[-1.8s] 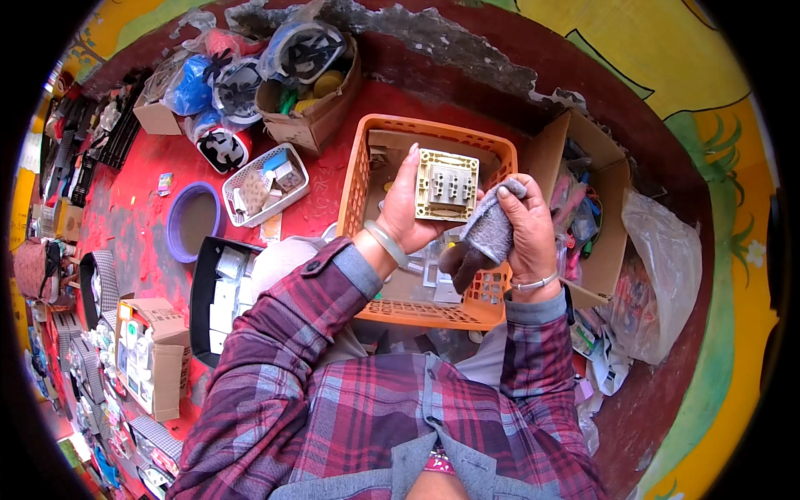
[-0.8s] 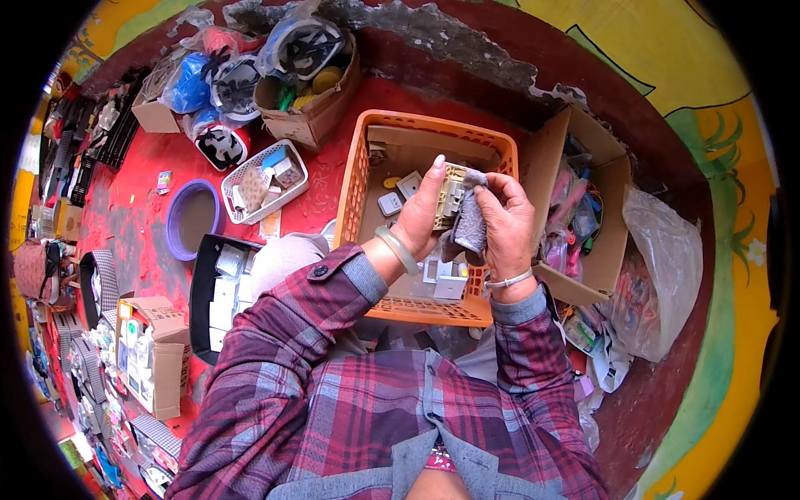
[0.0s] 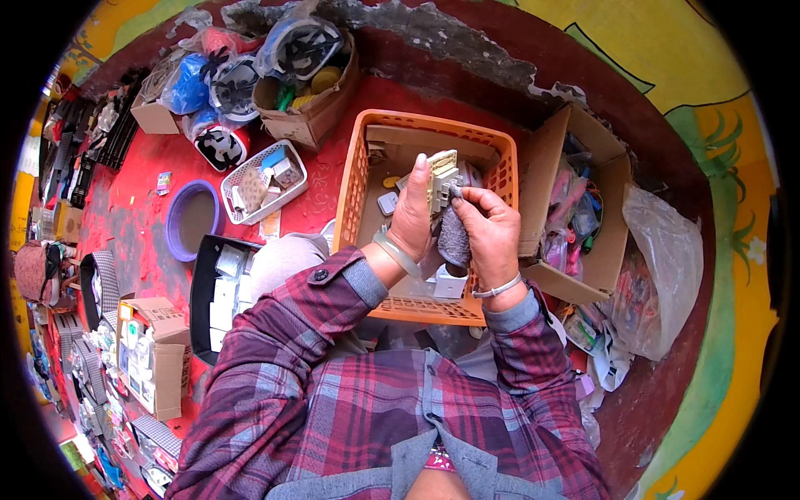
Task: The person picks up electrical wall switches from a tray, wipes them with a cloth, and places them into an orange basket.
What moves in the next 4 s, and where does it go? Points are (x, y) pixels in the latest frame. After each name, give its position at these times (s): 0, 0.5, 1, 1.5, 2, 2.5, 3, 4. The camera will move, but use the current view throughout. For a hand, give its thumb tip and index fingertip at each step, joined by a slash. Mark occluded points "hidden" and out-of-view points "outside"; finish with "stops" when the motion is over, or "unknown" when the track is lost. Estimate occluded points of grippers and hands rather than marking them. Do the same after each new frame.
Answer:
white square wall switch: (442, 184) (434, 172) (452, 186) (473, 212) (461, 218) (459, 218) (453, 195) (445, 180)
gray cloth: (455, 235) (463, 238) (466, 232) (492, 232) (495, 249) (494, 248) (473, 232) (446, 254)
left hand: (417, 158)/(454, 162) (395, 139)/(453, 148) (421, 151)/(466, 160) (466, 181)/(490, 186) (456, 172)/(483, 199) (451, 171)/(481, 198) (434, 153)/(470, 171) (414, 150)/(461, 160)
right hand: (455, 201)/(454, 193) (465, 201)/(460, 195) (473, 197)/(475, 193) (500, 191)/(500, 187) (490, 211)/(490, 203) (493, 214)/(493, 208) (480, 192)/(480, 188) (447, 219)/(445, 215)

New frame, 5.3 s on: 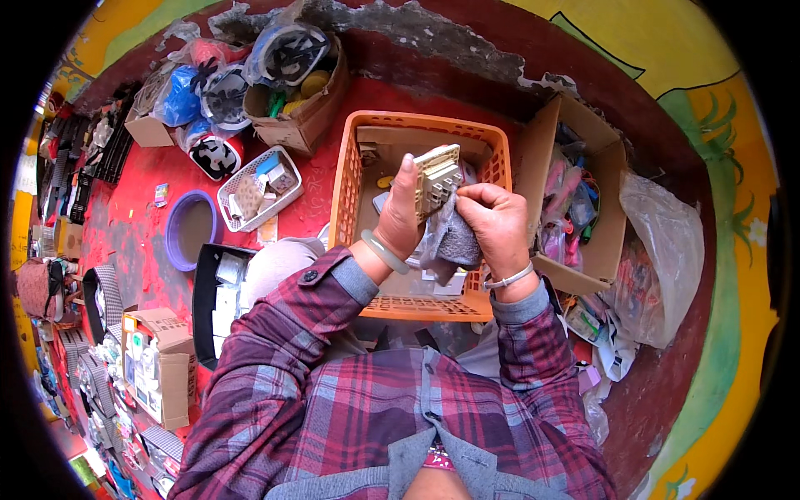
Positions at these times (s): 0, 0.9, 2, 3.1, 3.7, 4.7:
white square wall switch: (436, 181) (432, 181) (427, 174) (451, 183) (464, 169) (439, 203)
gray cloth: (452, 237) (427, 201) (545, 176) (476, 223) (479, 214) (481, 182)
left hand: (399, 155)/(451, 155) (390, 155)/(448, 156) (383, 136)/(455, 149) (462, 217)/(454, 137) (464, 211)/(432, 122) (413, 142)/(465, 173)
right hand: (455, 203)/(449, 199) (438, 201)/(435, 191) (596, 172)/(587, 152) (490, 196)/(482, 162) (491, 181)/(487, 164) (456, 216)/(465, 173)

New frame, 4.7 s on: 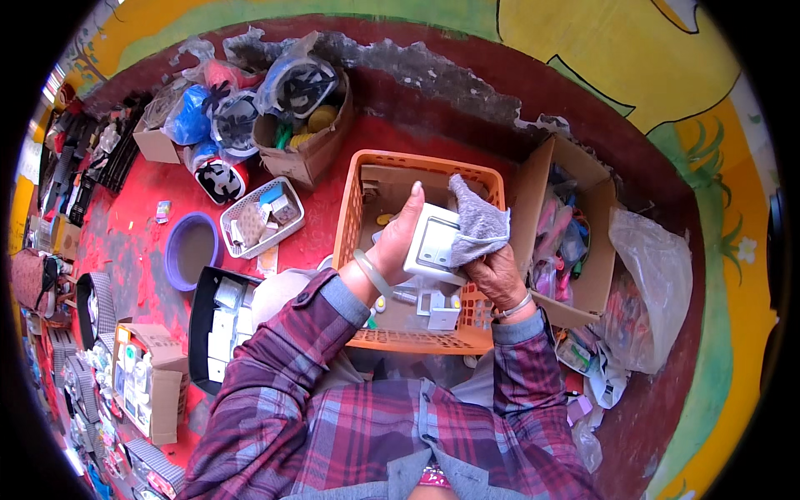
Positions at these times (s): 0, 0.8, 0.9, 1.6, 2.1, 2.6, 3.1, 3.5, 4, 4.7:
white square wall switch: (439, 244) (441, 248) (439, 247) (444, 267) (434, 228) (437, 251) (439, 276) (434, 238) (423, 217) (438, 278)
gray cloth: (478, 225) (481, 225) (479, 217) (471, 229) (473, 221) (469, 227) (455, 233) (463, 247) (445, 251) (453, 240)
left hand: (417, 187)/(463, 216) (427, 194)/(462, 226) (427, 194)/(461, 224) (439, 209)/(465, 240) (397, 182)/(449, 197) (419, 194)/(459, 225) (442, 212)/(463, 234) (404, 188)/(450, 207) (376, 184)/(434, 187) (443, 215)/(464, 232)
right hand: (454, 256)/(463, 217) (485, 226)/(463, 215) (471, 234)/(458, 220) (473, 218)/(463, 216) (468, 231)/(454, 210) (464, 234)/(455, 216) (446, 236)/(445, 229) (476, 220)/(449, 212) (456, 239)/(443, 220) (446, 248)/(443, 233)

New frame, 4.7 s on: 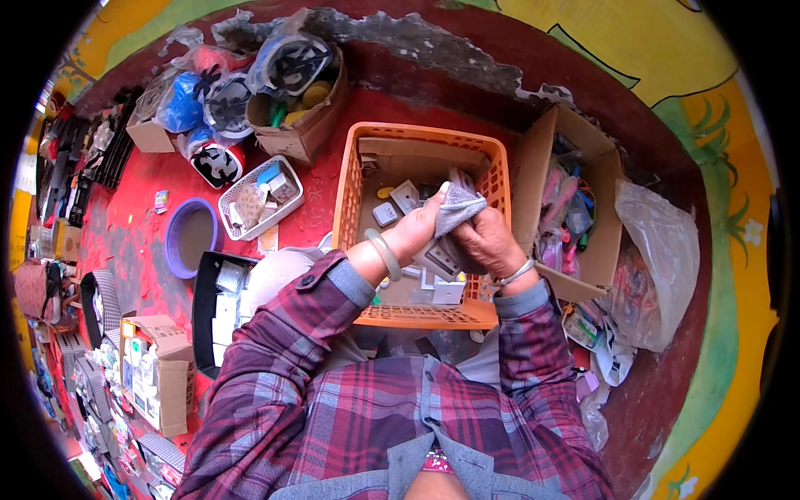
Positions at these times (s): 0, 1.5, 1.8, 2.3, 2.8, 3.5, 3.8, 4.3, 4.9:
white square wall switch: (441, 250) (447, 205) (427, 181) (447, 209) (443, 245) (415, 176) (417, 177) (439, 194) (442, 203)
gray cloth: (456, 210) (489, 215) (487, 205) (475, 208) (462, 216) (492, 236) (484, 216) (459, 191) (476, 219)
left hand: (445, 184)/(468, 202) (432, 163)/(462, 177) (388, 147)/(433, 151) (424, 167)/(464, 186) (448, 189)/(475, 203) (369, 137)/(425, 145) (373, 137)/(422, 141) (401, 158)/(452, 162) (406, 161)/(452, 176)
right hand: (449, 218)/(445, 203) (508, 179)/(490, 173) (498, 191)/(477, 178) (480, 198)/(466, 182) (455, 213)/(452, 209) (490, 222)/(498, 221) (511, 202)/(500, 192) (444, 201)/(470, 163) (517, 174)/(483, 177)

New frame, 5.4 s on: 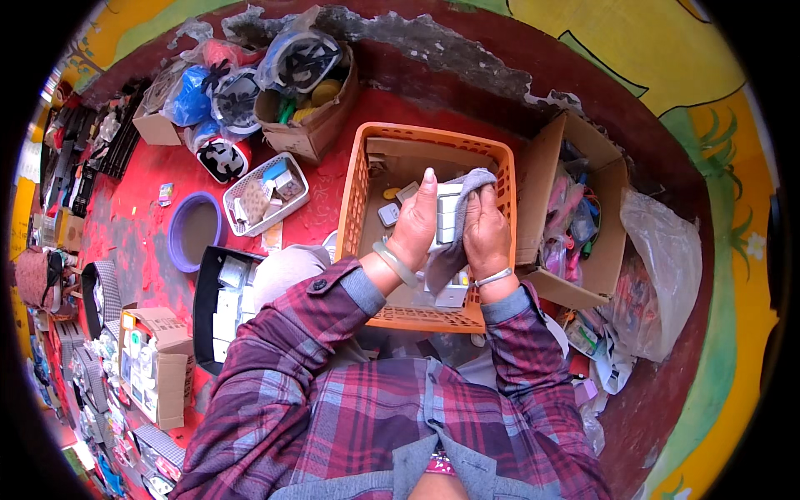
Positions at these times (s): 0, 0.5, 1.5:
white square wall switch: (448, 214) (443, 204) (421, 172)
gray cloth: (461, 222) (464, 236) (403, 180)
left hand: (425, 171)/(461, 190) (404, 159)/(453, 175) (365, 144)/(412, 145)
right hand: (465, 196)/(475, 180) (491, 187)/(478, 191) (413, 242)/(405, 220)

